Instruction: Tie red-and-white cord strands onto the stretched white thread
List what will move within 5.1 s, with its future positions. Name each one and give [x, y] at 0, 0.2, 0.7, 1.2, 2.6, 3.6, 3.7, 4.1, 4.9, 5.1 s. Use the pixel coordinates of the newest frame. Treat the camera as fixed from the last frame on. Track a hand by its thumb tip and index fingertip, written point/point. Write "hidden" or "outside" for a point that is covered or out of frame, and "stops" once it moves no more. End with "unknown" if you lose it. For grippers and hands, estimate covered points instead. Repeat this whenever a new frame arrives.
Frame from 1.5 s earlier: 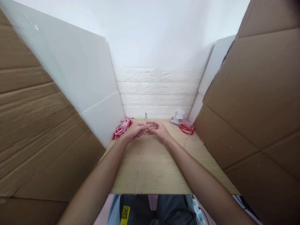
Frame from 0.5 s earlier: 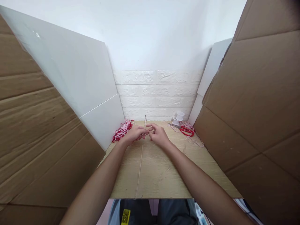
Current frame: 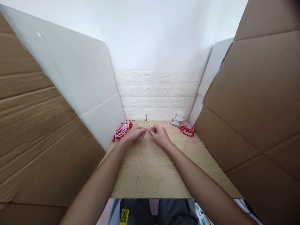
left hand: [148, 129]/[144, 134] [145, 124]/[145, 129] [146, 127]/[144, 132] [144, 128]/[142, 134] [144, 135]/[145, 133] [140, 126]/[138, 127] [139, 124]/[138, 125] [138, 122]/[137, 123] [141, 130]/[142, 128] [142, 133]/[142, 131]
right hand: [149, 131]/[149, 132] [150, 131]/[151, 132] [150, 137]/[150, 137] [151, 136]/[151, 138] [149, 136]/[149, 138] stops

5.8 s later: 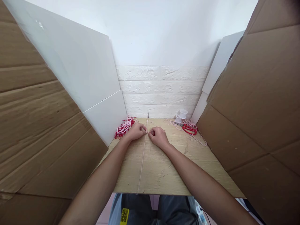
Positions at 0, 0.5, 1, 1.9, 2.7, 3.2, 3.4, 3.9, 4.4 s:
thin pale pink cord: [147, 133] [145, 131] [141, 133] [140, 136] [141, 138] [143, 137] [143, 136] [141, 134] [138, 133]
left hand: [146, 132]/[146, 132] [144, 125]/[142, 128] [141, 120]/[140, 121] [144, 126]/[141, 129] [146, 134]/[146, 134] [147, 135]/[147, 135] [146, 134]/[146, 135] [139, 123]/[138, 125] [135, 117]/[135, 119]

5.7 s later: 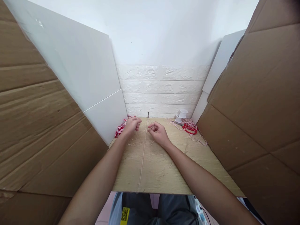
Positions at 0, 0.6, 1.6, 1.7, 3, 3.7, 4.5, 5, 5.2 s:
thin pale pink cord: [144, 128] [147, 130] [147, 132] [147, 132] [148, 133] [148, 132] [147, 129] stops
left hand: [142, 121]/[140, 123] [145, 129]/[145, 130] [147, 131]/[147, 134] [147, 131]/[146, 134] [144, 131]/[143, 133] [144, 130]/[142, 133] [139, 128]/[138, 130] [145, 128]/[141, 132] [143, 126]/[143, 129]
right hand: [150, 131]/[149, 128] [151, 132]/[148, 130] [150, 133]/[149, 134] [150, 133]/[149, 134] [152, 133]/[151, 134] [152, 131]/[151, 133] [156, 128]/[155, 130] [155, 129]/[155, 129] [154, 129]/[153, 126]

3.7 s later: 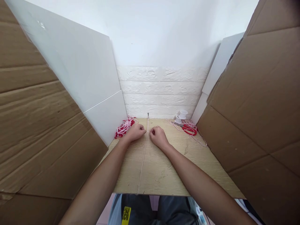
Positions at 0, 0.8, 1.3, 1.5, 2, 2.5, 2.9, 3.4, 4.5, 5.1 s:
thin pale pink cord: [148, 133] [147, 130] [148, 129] [148, 128] [147, 127] stops
left hand: [144, 131]/[142, 134] [139, 129]/[138, 131] [145, 129]/[141, 133] [143, 127]/[143, 130] [145, 128]/[146, 128] [145, 127]/[146, 128] [145, 127]/[146, 128] [145, 127]/[146, 129] [144, 128]/[145, 130] [142, 126]/[142, 128]
right hand: [152, 132]/[151, 134] [156, 129]/[155, 131] [155, 130]/[155, 130] [154, 130]/[153, 127] [151, 133]/[150, 127] [149, 132]/[150, 126] [151, 127]/[151, 125] [150, 126]/[150, 127] [151, 127]/[151, 129] [154, 125]/[153, 127]

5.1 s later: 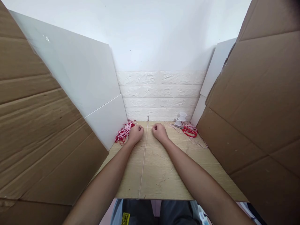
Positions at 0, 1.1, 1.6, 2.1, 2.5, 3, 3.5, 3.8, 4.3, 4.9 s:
thin pale pink cord: [148, 128] [148, 126] [148, 127] [148, 127] [147, 127] [148, 126] [149, 122] [149, 127] [151, 127] [148, 130]
left hand: [142, 129]/[143, 132] [146, 127]/[145, 131] [145, 128]/[145, 130] [144, 127]/[144, 130] [143, 127]/[143, 130] [144, 127]/[145, 130] [144, 127]/[145, 127] [144, 127]/[143, 123] [142, 128]/[146, 126] [147, 128]/[147, 125]
right hand: [154, 128]/[153, 129] [151, 126]/[148, 126] [151, 128]/[150, 129] [152, 128]/[151, 129] [152, 127]/[151, 128] [153, 125]/[151, 126] [157, 114]/[155, 114] [153, 132]/[153, 132] [160, 128]/[158, 126] [154, 133]/[150, 131]

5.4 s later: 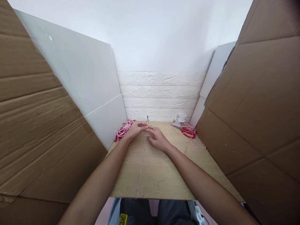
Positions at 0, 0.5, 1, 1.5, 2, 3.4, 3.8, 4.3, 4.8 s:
thin pale pink cord: [146, 133] [146, 132] [146, 133] [148, 135] [150, 139] [151, 153] [152, 148] [153, 145] [156, 142]
left hand: [149, 127]/[149, 126] [147, 127]/[148, 127] [148, 127]/[147, 127] [147, 127]/[145, 127] [147, 127]/[145, 127] [145, 127]/[143, 124] [143, 125]/[142, 122] [153, 129]/[152, 131] [156, 129]/[157, 132]
right hand: [149, 137]/[144, 132] [152, 135]/[146, 133] [150, 136]/[146, 136] [154, 133]/[150, 134] [160, 134]/[155, 142] [152, 139]/[150, 137] [163, 136]/[158, 132] [159, 135]/[159, 135] [161, 129]/[161, 130]

